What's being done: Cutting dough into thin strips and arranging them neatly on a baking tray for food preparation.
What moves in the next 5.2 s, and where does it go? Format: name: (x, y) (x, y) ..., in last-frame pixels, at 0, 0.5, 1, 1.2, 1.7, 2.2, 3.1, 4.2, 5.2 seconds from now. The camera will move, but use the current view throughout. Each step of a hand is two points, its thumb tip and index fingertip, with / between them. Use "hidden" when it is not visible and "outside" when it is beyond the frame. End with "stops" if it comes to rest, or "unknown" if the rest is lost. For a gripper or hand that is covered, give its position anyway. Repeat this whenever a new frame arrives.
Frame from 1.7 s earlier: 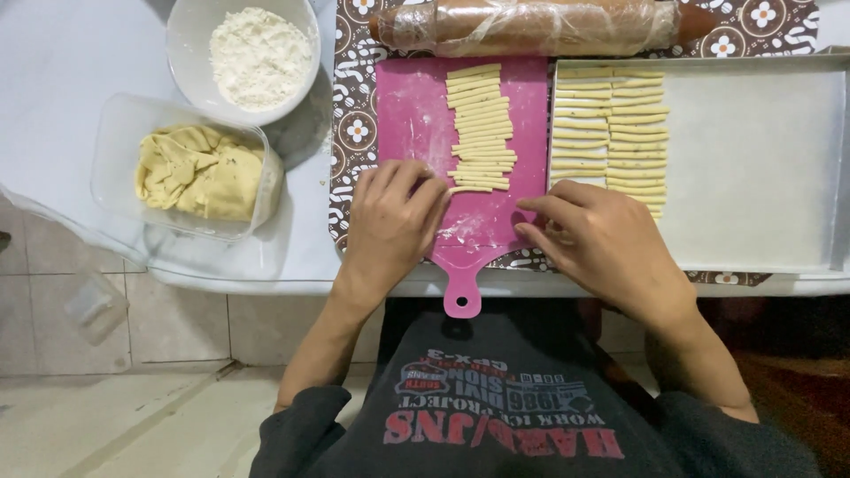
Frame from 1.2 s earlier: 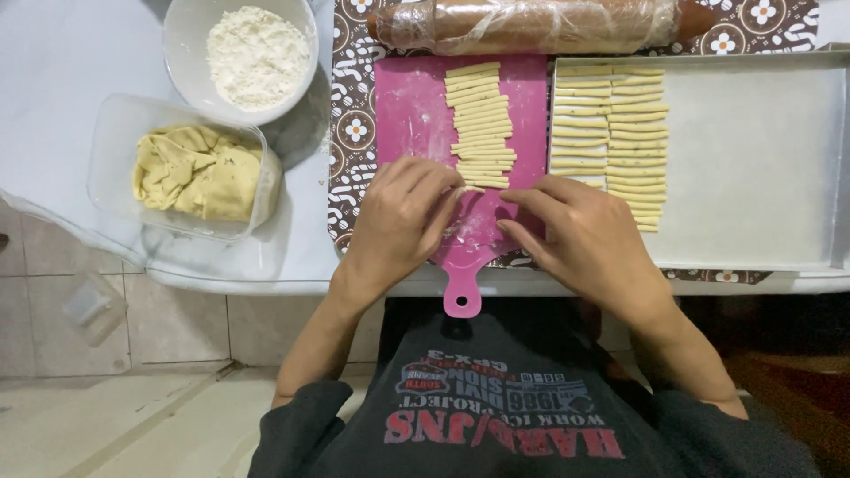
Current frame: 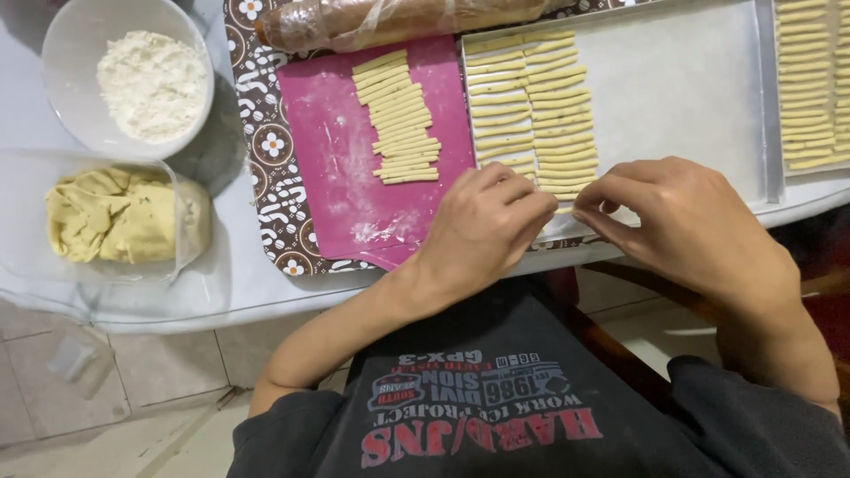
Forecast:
thin dough strip: (563, 210) (575, 206) stops
left hand: (550, 211)/(541, 210) (550, 219)/(544, 221) (559, 245)/(542, 224) (559, 245)/(537, 224) (557, 238)/(542, 220) (555, 240)/(544, 221) (556, 248)/(540, 233) (392, 214)/(377, 189) (396, 193)/(392, 192)
right hand: (578, 220)/(589, 210) (601, 209)/(608, 200) (606, 205)/(616, 203) (606, 205)/(613, 205) (605, 207)/(612, 207) (598, 199)/(605, 192) (604, 207)/(616, 204) (440, 210)/(439, 183) (431, 191)/(436, 190)

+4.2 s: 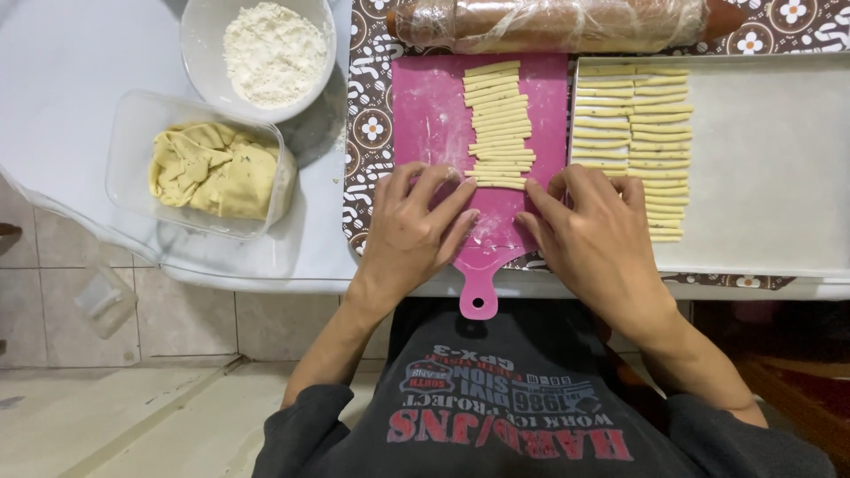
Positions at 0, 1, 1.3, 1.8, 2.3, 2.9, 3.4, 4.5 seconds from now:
thin dough strip: (499, 185) (499, 185) (499, 187) (595, 206) (661, 242) (671, 244) (673, 243) (661, 239)
left hand: (476, 209)/(468, 183) (484, 190)/(479, 189) (483, 191)/(480, 187) (572, 212)/(568, 206) (625, 247)/(625, 236) (635, 293)/(637, 252) (636, 292)/(644, 242) (630, 283)/(625, 238)
right hand: (523, 214)/(529, 188) (518, 194)/(523, 194) (517, 197)/(525, 195) (615, 220)/(628, 212) (683, 253)/(693, 246) (697, 248)/(699, 240) (690, 251)/(700, 245) (679, 249)/(690, 241)

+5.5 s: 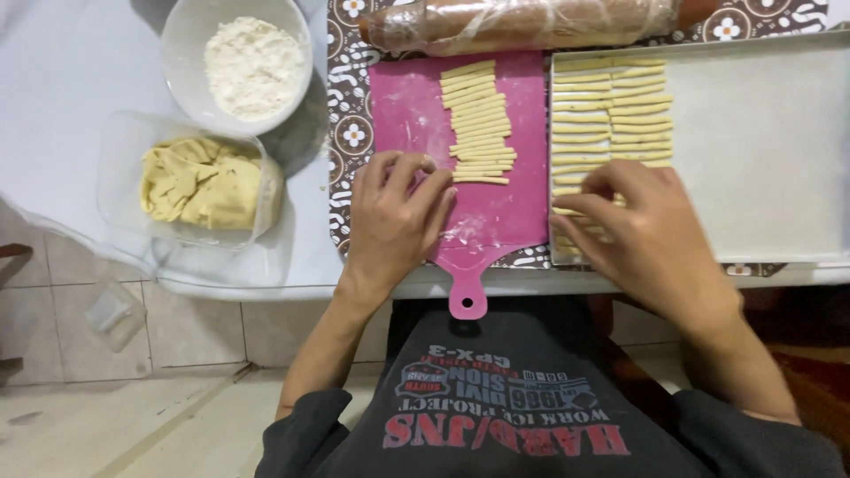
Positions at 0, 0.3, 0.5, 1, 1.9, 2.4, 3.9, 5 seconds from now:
thin dough strip: (481, 179) (482, 181) (481, 181) (478, 182) (487, 201) (543, 211) (655, 249) (647, 253)
left hand: (453, 189)/(446, 174) (455, 196)/(450, 175) (455, 198)/(452, 180) (459, 192)/(449, 186) (480, 199)/(471, 184) (540, 213)/(528, 190) (618, 282)/(624, 250) (620, 304)/(632, 254)
right hand: (556, 229)/(562, 206) (505, 198)/(515, 178) (502, 194)/(511, 182) (493, 190)/(505, 190) (494, 208)/(511, 206) (554, 223)/(567, 209) (689, 249)/(694, 243) (667, 253)/(683, 249)

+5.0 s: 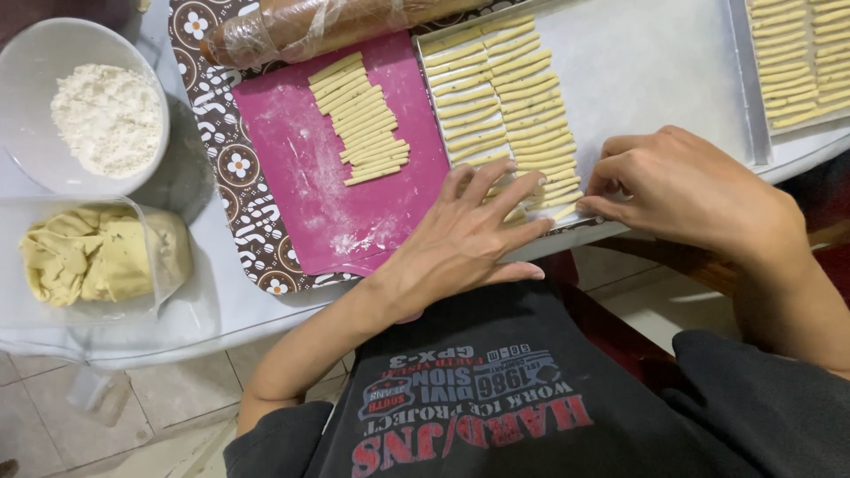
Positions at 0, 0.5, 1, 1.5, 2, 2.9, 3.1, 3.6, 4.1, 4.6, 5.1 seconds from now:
thin dough strip: (564, 212) (565, 213) (560, 215) (543, 222) hidden hidden hidden hidden (567, 216) (572, 214) (551, 211)
left hand: (546, 272)/(545, 220) (538, 270)/(542, 208) (540, 279)/(556, 205) (524, 254)/(507, 217) (500, 211)/(488, 189) (483, 190)/(455, 190) (483, 190)/(456, 190) (500, 215)/(490, 197) (538, 267)/(525, 221) (540, 262)/(519, 223) (441, 194)/(431, 177)
right hand: (582, 208)/(599, 200) (585, 207)/(603, 201) (567, 216)/(593, 199) (554, 215)/(585, 201) (538, 223)/(557, 224) (542, 226)/(567, 219) (545, 221)/(574, 216) (543, 223)/(555, 212) (591, 214)/(611, 206) (591, 206)/(611, 196) (599, 199)/(615, 184)

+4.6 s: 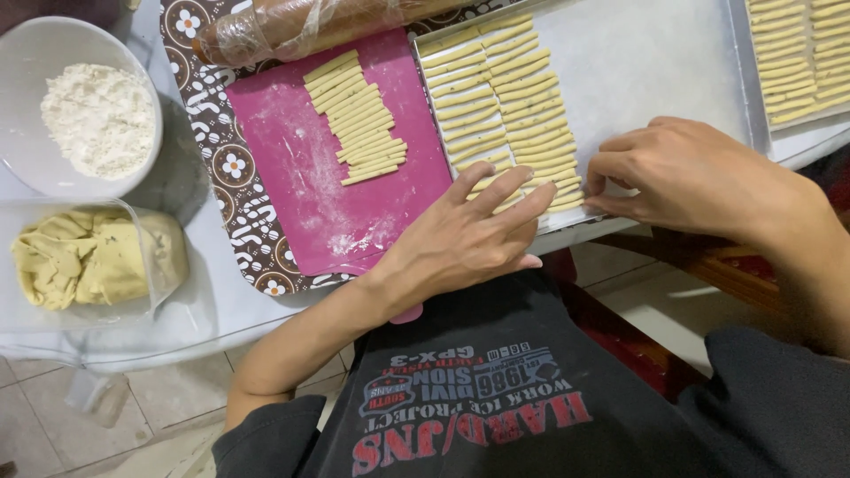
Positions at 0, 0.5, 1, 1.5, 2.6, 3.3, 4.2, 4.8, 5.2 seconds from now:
metal baking tray: (591, 101) (591, 101) (591, 101) (591, 101) (591, 101) (591, 101) (591, 101) (592, 103) (609, 97)
thin dough strip: (571, 212) (550, 210) (550, 210) (550, 210) hidden hidden hidden hidden hidden
thin dough strip: (369, 175) (371, 176) (372, 176) (374, 178) hidden (548, 210) (566, 223) (491, 258) (491, 258)
left hand: (539, 262)/(518, 223) (439, 195)/(429, 177) (352, 193)/(337, 187) (358, 194)/(342, 189) (395, 213)/(392, 205) (520, 219)/(520, 217) (542, 236)/(521, 234) (485, 228)/(479, 243) (452, 274)/(430, 239)
right hand: (590, 205)/(610, 194) (598, 197)/(614, 182) (524, 223)/(535, 208) (542, 205)/(554, 190) (416, 231)/(396, 172) (569, 216)/(562, 206) (596, 214)/(608, 214) (682, 77)/(708, 54) (739, 25)/(748, 20)

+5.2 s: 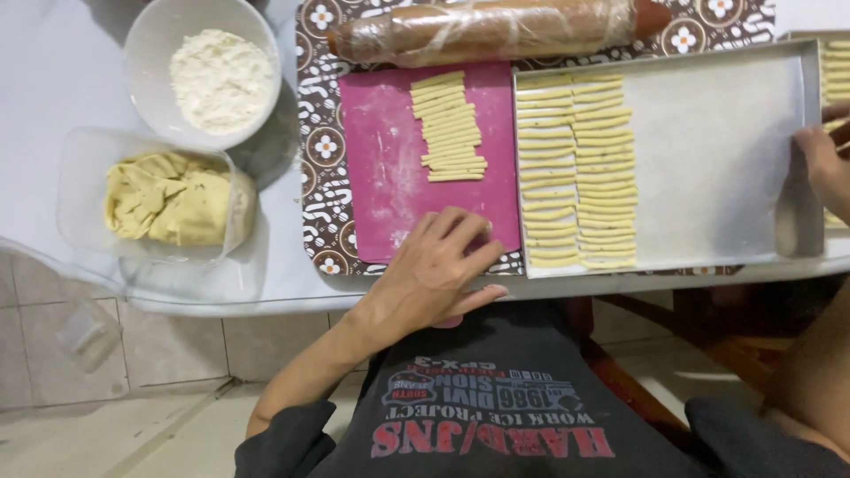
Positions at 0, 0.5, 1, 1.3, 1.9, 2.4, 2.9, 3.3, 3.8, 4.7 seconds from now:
pink plastic cutting board: (430, 166) (392, 180) (366, 191) stops
metal baking tray: (667, 162) (630, 175) (602, 187) (601, 186) (594, 183) stops
thin dough strip: (437, 80) (437, 80) (437, 80) hidden hidden hidden hidden (445, 126) (555, 104) (568, 106)
left hand: (504, 288)/(492, 251) (448, 278)/(432, 261) (365, 169)/(361, 152) (387, 114)/(386, 96) (388, 97)/(388, 89) (383, 98)/(388, 88) (373, 90)/(380, 74) (444, 103)/(456, 85) (537, 92)/(553, 79) (529, 157)/(538, 122)
right hand: (804, 124)/(813, 121) (762, 141)/(778, 136) (730, 149)/(746, 125) (735, 123)/(747, 97) (645, 123)/(634, 92) (642, 108)/(635, 85) (650, 107)/(642, 81) (554, 160)/(543, 119) (561, 120)/(558, 104) (589, 111)/(589, 92)

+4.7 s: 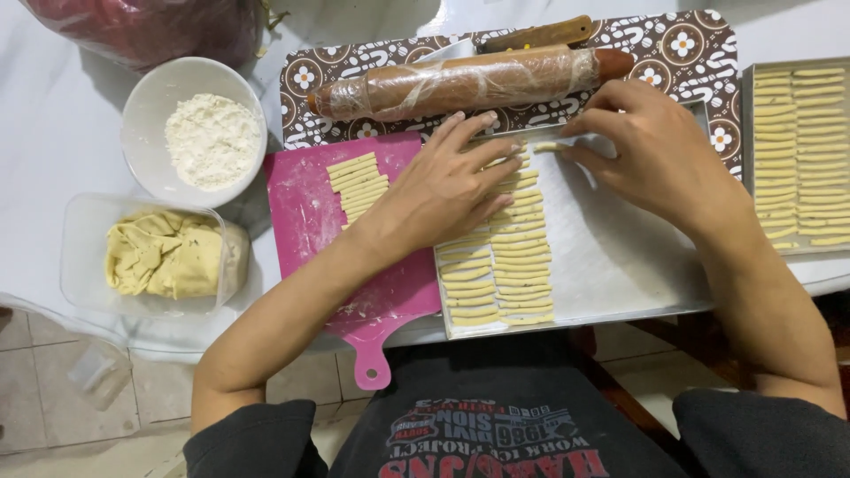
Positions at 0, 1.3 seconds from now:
left hand: (512, 200)/(518, 166) (540, 216)/(541, 165)
right hand: (567, 153)/(566, 135) (577, 135)/(585, 131)

